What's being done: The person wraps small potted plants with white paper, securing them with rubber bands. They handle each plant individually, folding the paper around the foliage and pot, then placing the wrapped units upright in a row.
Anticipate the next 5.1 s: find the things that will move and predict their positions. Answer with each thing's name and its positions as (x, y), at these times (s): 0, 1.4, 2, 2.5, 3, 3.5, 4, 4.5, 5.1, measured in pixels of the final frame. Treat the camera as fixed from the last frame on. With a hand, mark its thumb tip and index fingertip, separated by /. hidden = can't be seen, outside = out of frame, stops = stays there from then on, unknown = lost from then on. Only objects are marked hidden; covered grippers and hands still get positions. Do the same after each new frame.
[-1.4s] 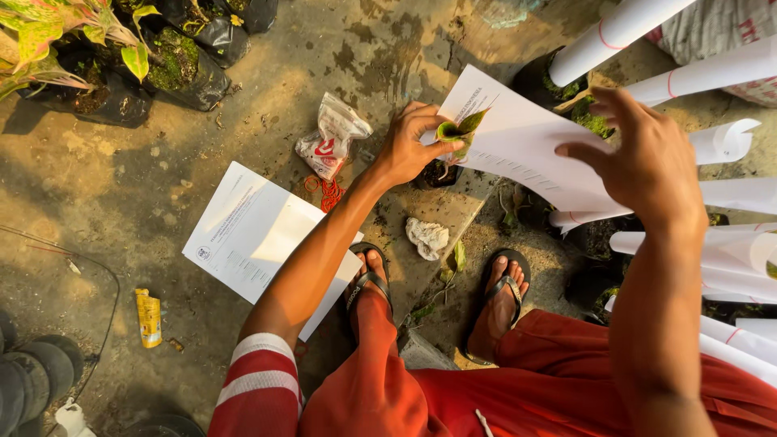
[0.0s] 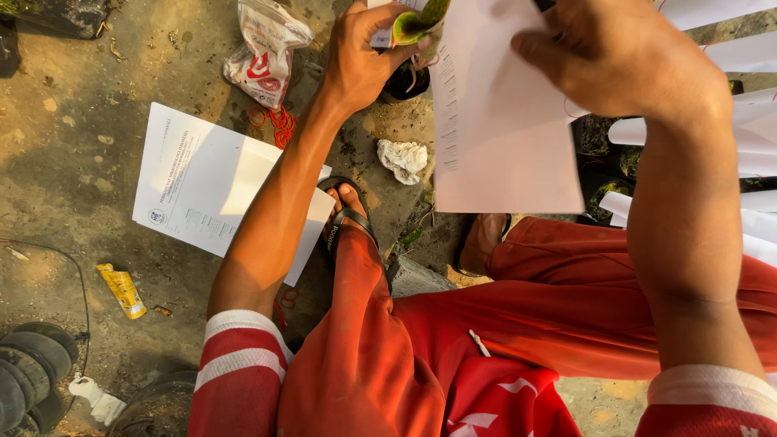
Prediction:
white printed paper sheet: (500, 103) (481, 68) (357, 84) (379, 68) (356, 70) (389, 59) (410, 29) (410, 29) (414, 17)
small plant in black polybag: (409, 61) (410, 55) (412, 77) (414, 94) (423, 83) (419, 89) stops
left hand: (424, 42)/(414, 15) (423, 21)/(420, 6) (418, 22)/(418, 4) (416, 32)/(416, 10) (413, 45)/(411, 19) (431, 35)/(430, 3) (444, 39)/(445, 5) (404, 33)/outside outside
right hand: (526, 46)/(545, 25) (506, 53)/(457, 5) (412, 84)/(427, 1) (398, 79)/(405, 32) (403, 61)/(409, 38) (405, 79)/(426, 2) (405, 84)/(405, 39) (414, 68)/(415, 32) (414, 81)/(413, 30)

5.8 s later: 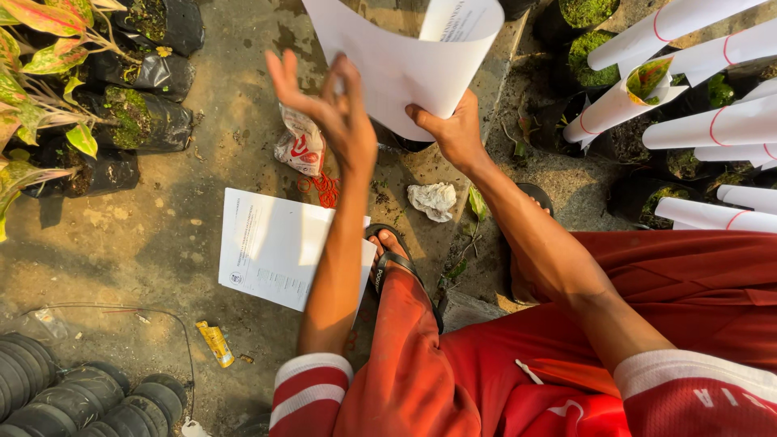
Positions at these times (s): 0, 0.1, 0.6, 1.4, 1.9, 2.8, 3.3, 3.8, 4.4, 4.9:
white printed paper sheet: (407, 67) (406, 68) (418, 56) (424, 69) (452, 86) (416, 62) (412, 61) (426, 81) (435, 70) (432, 79)
small plant in black polybag: (410, 141) (406, 144) (406, 89) (416, 102) (422, 111) hidden hidden hidden (426, 121) (423, 103)
left hand: (362, 78)/(291, 61) (414, 119)/(327, 86) (445, 108)/(426, 84) (432, 91)/(398, 65) (431, 115)/(424, 86) (426, 87)/(411, 70) (421, 85)/(399, 49) (412, 87)/(399, 44) (454, 135)/(416, 93) (435, 104)/(426, 79)
right hand: (411, 114)/(412, 94) (414, 117)/(413, 97) (411, 128)/(406, 98) (464, 108)/(467, 99) (391, 128)/(455, 75) (452, 131)/(458, 128) (436, 163)/(429, 161) (405, 130)/(403, 67) (411, 121)/(408, 74) (389, 111)/(423, 53)

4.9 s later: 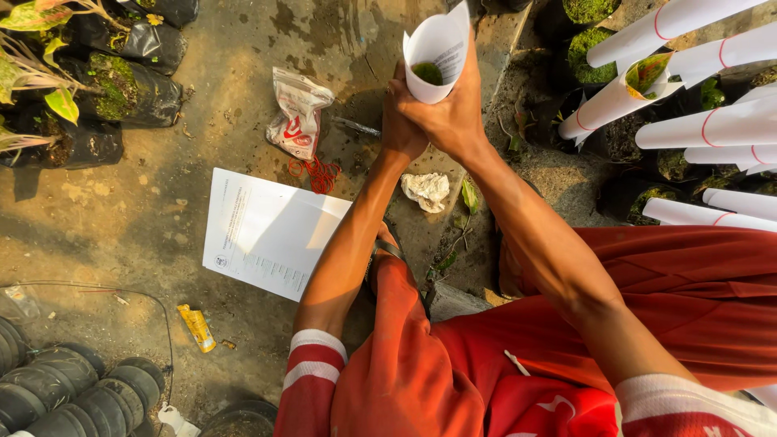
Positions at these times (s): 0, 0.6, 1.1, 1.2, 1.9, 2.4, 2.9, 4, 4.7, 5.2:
white printed paper sheet: (435, 58) (400, 59) (418, 57) (428, 57) (416, 74) (451, 66) (447, 55) (426, 65) (435, 63) (429, 66)
small plant in black polybag: (425, 83) (399, 71) (411, 67) (418, 63) (398, 84) (384, 98) (371, 118) (396, 86) (379, 97) (380, 99)
red rubber band: hidden hidden hidden hidden hidden hidden hidden (479, 46) (400, 74) (395, 93)
left hand: (436, 86)/(427, 60) (443, 83)/(431, 86) (449, 86)/(439, 80) (449, 83)/(439, 69) (443, 82)/(433, 64) (447, 101)/(430, 78) (449, 98)/(431, 72) (442, 91)/(428, 61) (442, 94)/(425, 74) (440, 95)/(422, 67)
right hand: (391, 87)/(428, 28) (435, 111)/(448, 118) (426, 109)/(434, 104) (420, 110)/(427, 101) (423, 119)/(431, 115) (319, 176)/(326, 171) (393, 191)/(388, 189) (446, 97)/(475, 14) (404, 104)/outside (401, 117)/(426, 25)

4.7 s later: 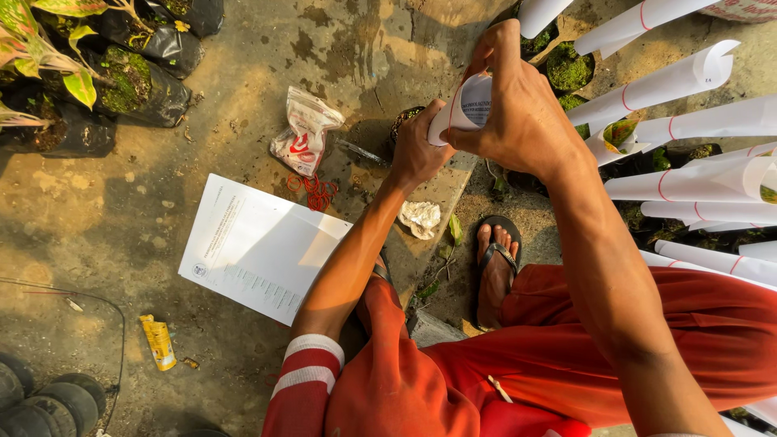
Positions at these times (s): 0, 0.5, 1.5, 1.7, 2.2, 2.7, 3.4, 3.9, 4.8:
white printed paper sheet: (465, 107) (467, 107) (456, 105) (460, 93) (510, 12) outside outside hidden hidden
small plant in black polybag: (410, 129) (412, 130) (426, 137) (425, 132) (456, 85) outside (662, 392) hidden hidden
red rubber band: (454, 107) (439, 123) (439, 136) (441, 124) outside (649, 249) outside hidden hidden
left hand: (466, 134)/(454, 116) (466, 134)/(453, 109) (456, 158)/(387, 87) (408, 175)/(356, 142) (413, 208)/(407, 195) (548, 178)/(540, 173) (534, 190)/(521, 185) (592, 252)/(589, 236) (315, 202)/(355, 200)
right hand: (451, 132)/(481, 49) (443, 143)/(473, 73) (475, 138)/(474, 149) (439, 155)/(442, 169) (486, 82)/(484, 94) outside (641, 407)/(632, 397) (658, 402)/(632, 390) outside

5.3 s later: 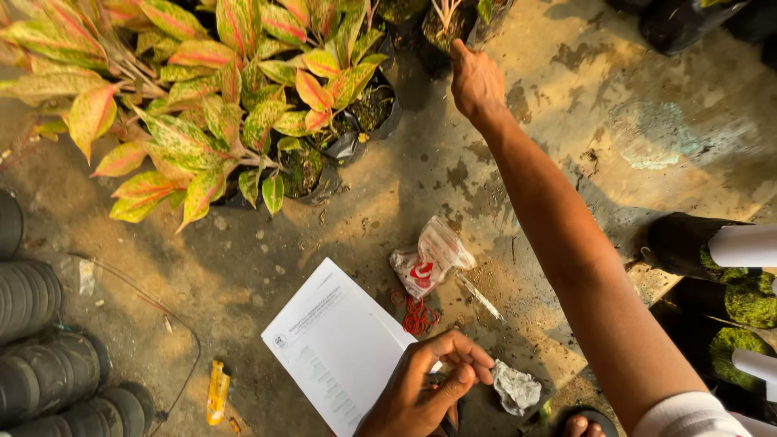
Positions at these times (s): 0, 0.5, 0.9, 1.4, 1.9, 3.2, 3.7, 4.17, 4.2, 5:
potted plant with red-veined leaves: (447, 24) (486, 114) (535, 208) (526, 294) (522, 280) (524, 281) (530, 312) stops
left hand: (479, 369)/(485, 368) (501, 394)/(510, 394) (511, 396)/(520, 391) (474, 354)/(484, 359) (471, 365)/(479, 368) (463, 355)/(465, 349) (481, 300)/(495, 290) (418, 298)/(421, 290) (410, 303)/(418, 305) (488, 360)/(468, 345)
right hand: (459, 55)/(458, 56) (510, 162)/(504, 164) (525, 274)/(518, 263) (517, 350)/(522, 352) (531, 322)/(529, 333) (560, 315)/(549, 316) (597, 325)/(572, 331) (605, 335)/(602, 357) (606, 338)/(604, 360) (580, 393)/(587, 384)

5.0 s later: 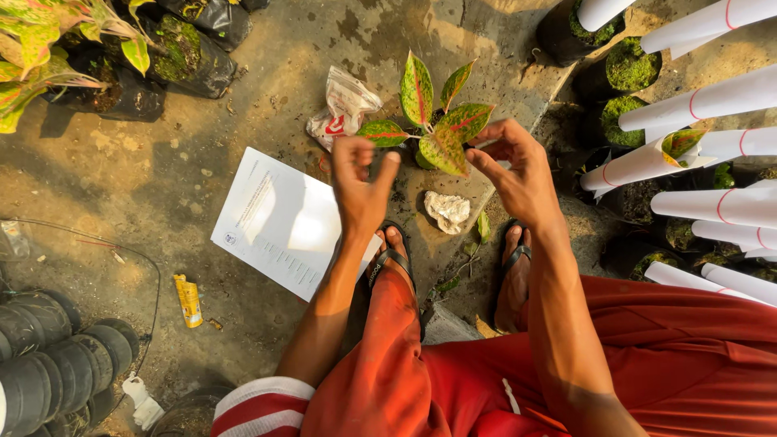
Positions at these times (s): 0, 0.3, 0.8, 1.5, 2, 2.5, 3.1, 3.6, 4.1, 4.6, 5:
potted plant with red-veined leaves: (433, 130) (438, 122) (444, 121) (444, 122) (442, 115) (444, 118) (452, 120) (458, 119) (459, 120) (456, 117) (443, 112)
left hand: (392, 156)/(370, 147) (441, 149)/(433, 127) (437, 142)/(438, 130) (453, 128)/(446, 109) (436, 113)/(430, 83) (427, 123)/(431, 114) (449, 132)/(448, 108) (453, 130)/(451, 108) (450, 123)/(446, 94) (452, 122)/(441, 103) (439, 102)/(425, 86)
right hand: (472, 155)/(476, 146) (466, 147)/(486, 122) (442, 147)/(457, 141) (454, 136)/(460, 120) (444, 131)/(458, 120) (452, 130)/(460, 117) (457, 132)/(461, 119) (460, 121)/(471, 107) (457, 124)/(465, 93) (464, 118)/(466, 110) (458, 108)/(454, 93)

